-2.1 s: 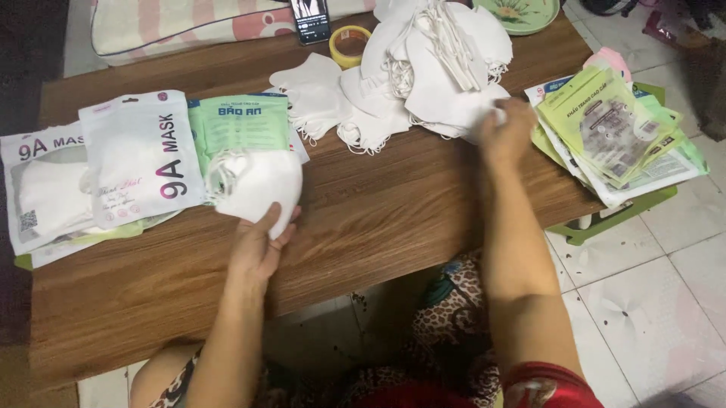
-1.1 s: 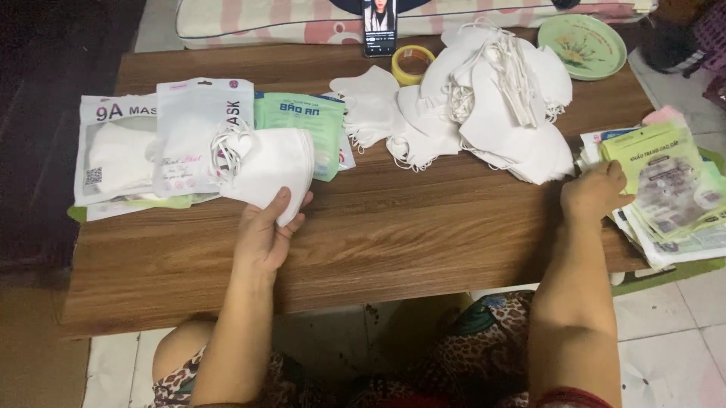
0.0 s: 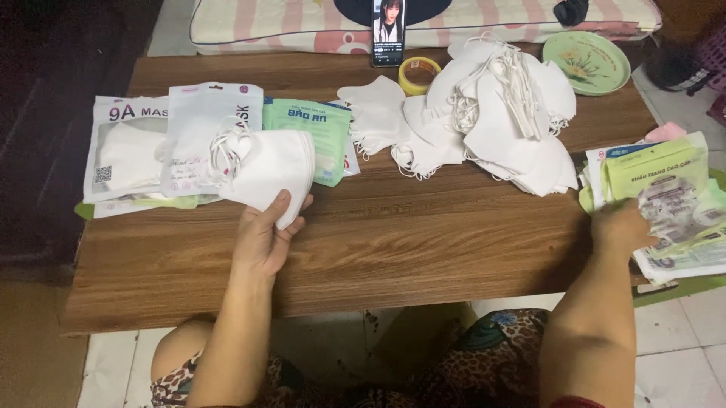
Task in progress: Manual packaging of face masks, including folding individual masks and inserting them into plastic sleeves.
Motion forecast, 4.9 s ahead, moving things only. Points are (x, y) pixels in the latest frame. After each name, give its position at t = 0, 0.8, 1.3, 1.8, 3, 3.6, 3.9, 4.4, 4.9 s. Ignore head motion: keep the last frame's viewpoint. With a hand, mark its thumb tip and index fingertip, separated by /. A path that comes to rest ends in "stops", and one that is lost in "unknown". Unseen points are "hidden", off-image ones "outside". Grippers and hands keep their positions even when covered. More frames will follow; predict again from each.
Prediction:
stack of folded white masks: (267, 171) (267, 171) (269, 172) (259, 169) (381, 239) (411, 220) (387, 253) (390, 240) (377, 246)
light green plastic mask sleeve: (665, 190) (655, 185) (655, 193) (658, 118) (333, 212) (337, 224) (318, 235) (321, 233) (314, 234)
left hand: (283, 197)/(283, 178) (284, 199)/(281, 179) (285, 199)/(284, 181) (278, 197)/(279, 180) (361, 260)/(356, 237) (368, 268)/(361, 246) (369, 261)/(362, 253) (351, 234)/(350, 233) (351, 235)/(350, 213)
right hand: (605, 208)/(620, 212) (597, 198)/(624, 191) (601, 191)/(626, 196) (625, 163)/(635, 134) (391, 251)/(380, 209) (415, 218)/(410, 197) (394, 254)/(384, 232) (383, 241)/(378, 220) (363, 243)/(367, 225)

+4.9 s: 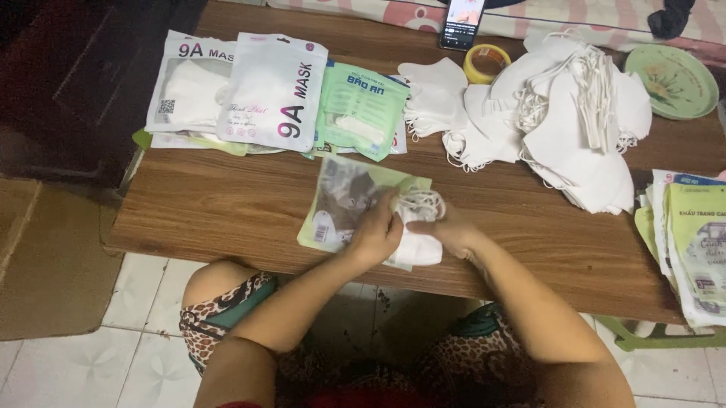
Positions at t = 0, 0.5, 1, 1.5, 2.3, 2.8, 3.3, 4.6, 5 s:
stack of folded white masks: (415, 231) (405, 229) (417, 206) (376, 220) (413, 218) (318, 153) (222, 87) (210, 78) (210, 78)
light green plastic mask sleeve: (357, 206) (360, 205) (387, 158) (387, 213) (418, 214) (354, 105) (214, 87) (208, 79) (208, 79)
bunch of white masks: (597, 102) (597, 102) (597, 102) (597, 102) (597, 102) (597, 102) (597, 102) (588, 100) (669, 76)
left hand: (394, 215)/(396, 193) (404, 226)/(406, 189) (399, 220)/(409, 183) (432, 268)/(452, 223) (391, 217)/(388, 207) (318, 155)/(308, 135) (197, 110)/(213, 86) (378, 233)/(385, 213) (373, 234)/(383, 213)
right hand: (403, 225)/(408, 208) (401, 222)/(395, 221) (427, 197)/(426, 181) (436, 195)/(432, 181) (451, 189)/(445, 179) (472, 174)/(472, 169) (462, 193)/(459, 185) (574, 146)/(616, 112) (649, 141)/(667, 102)

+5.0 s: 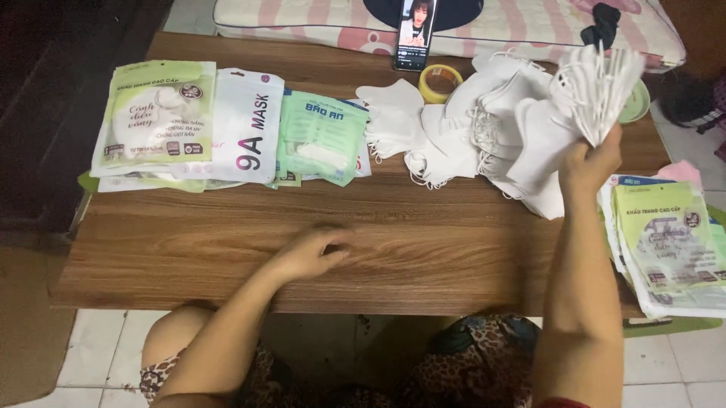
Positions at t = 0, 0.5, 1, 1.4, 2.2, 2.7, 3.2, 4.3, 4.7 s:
bunch of white masks: (597, 93) (421, 240) (415, 230) stops
white face mask: hidden hidden (414, 225) (411, 221) (377, 235) (354, 222) (351, 220) hidden hidden
white face mask: hidden hidden hidden hidden hidden (413, 222) (411, 224) (378, 242) (378, 243)
left hand: (345, 256)/(353, 234) (339, 243)/(342, 224) (339, 248)/(346, 232) (339, 242)/(346, 225) (369, 216)/(373, 202) (336, 201)/(347, 206) (336, 200)/(341, 203) (360, 218)/(366, 218) (360, 219)/(367, 217)
right hand: (589, 149)/(600, 113) (467, 241)/(450, 223) (417, 224)/(432, 194) (418, 220)/(433, 187) (393, 216)/(395, 210) (412, 219)/(424, 187) (413, 219)/(422, 191) (385, 221)/(387, 216) (385, 221)/(387, 215)

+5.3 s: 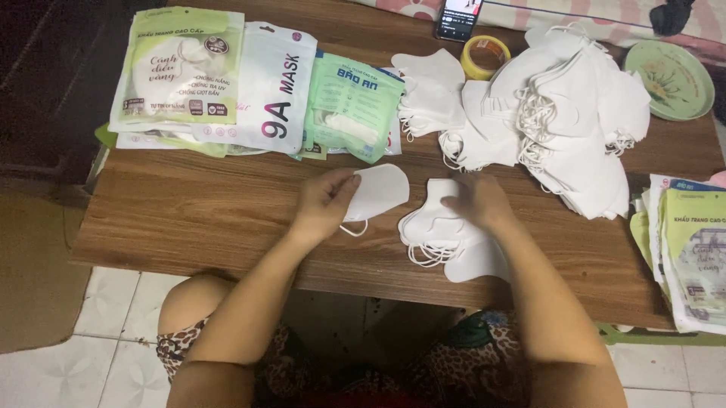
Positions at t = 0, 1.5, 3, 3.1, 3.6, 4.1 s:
white face mask: (436, 215) (398, 233) (385, 209) (385, 209) (384, 208) (382, 200)
white face mask: hidden hidden (439, 214) (439, 214) (436, 215) (444, 235)
left hand: (353, 180)/(361, 176) (384, 204)/(387, 204) (373, 195)/(378, 192) (373, 195)/(377, 192) (372, 194)/(376, 190) (360, 184)/(364, 178)
right hand: (448, 203)/(455, 183) (408, 213)/(409, 208) (442, 207)/(454, 178) (441, 206)/(452, 178) (447, 200)/(455, 182) (440, 216)/(437, 211)

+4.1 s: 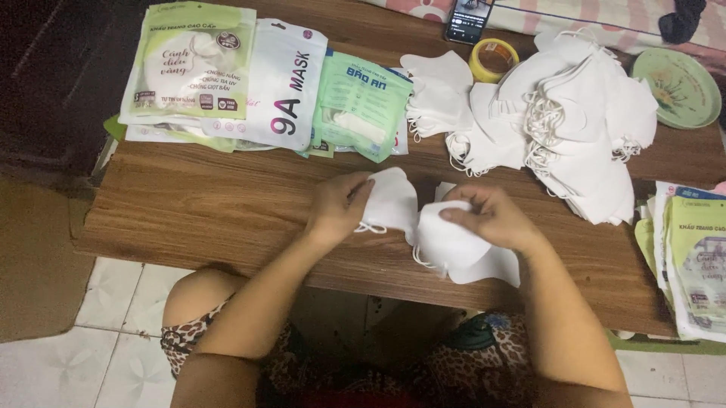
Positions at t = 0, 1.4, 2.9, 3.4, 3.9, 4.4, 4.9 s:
white face mask: (449, 236) (403, 240) (384, 201) (388, 211) hidden hidden hidden
white face mask: hidden hidden (443, 224) (410, 247) (403, 241) (391, 224) (396, 212)
left hand: (367, 182)/(370, 177) (397, 208)/(396, 205) (371, 185)/(373, 181) (388, 200)/(394, 196) (395, 207)/(398, 204) (386, 202)/(388, 196) (387, 192)/(390, 182)
right hand: (446, 217)/(443, 212) (416, 214)/(417, 211) (455, 207)/(456, 199) (420, 225)/(421, 215) (414, 217)/(417, 210) (400, 219)/(426, 167) (412, 207)/(418, 190)

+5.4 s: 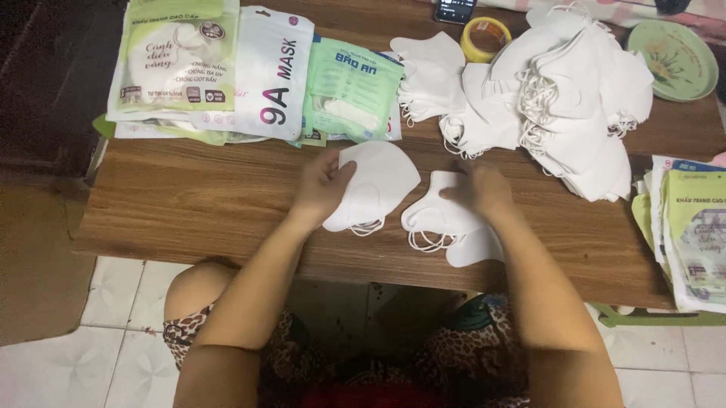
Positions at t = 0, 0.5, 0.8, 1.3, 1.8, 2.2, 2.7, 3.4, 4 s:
white face mask: (440, 204) (437, 205) (436, 206) (426, 223) (399, 218) (396, 220) (391, 204) (369, 180) (367, 185)
left hand: (350, 164)/(355, 157) (354, 170)/(360, 162) (355, 170)/(359, 162) (369, 177)/(369, 171) (385, 192)/(389, 188) (387, 193)/(389, 189) (384, 184)/(376, 147) (360, 176)/(369, 165) (363, 177)/(366, 172)
right hand: (447, 194)/(457, 169) (450, 193)/(456, 172) (458, 185)/(458, 174) (440, 194)/(439, 184) (417, 191)/(418, 182) (408, 194)/(410, 185) (403, 204)/(406, 187) (452, 199)/(463, 175) (454, 188)/(453, 176)

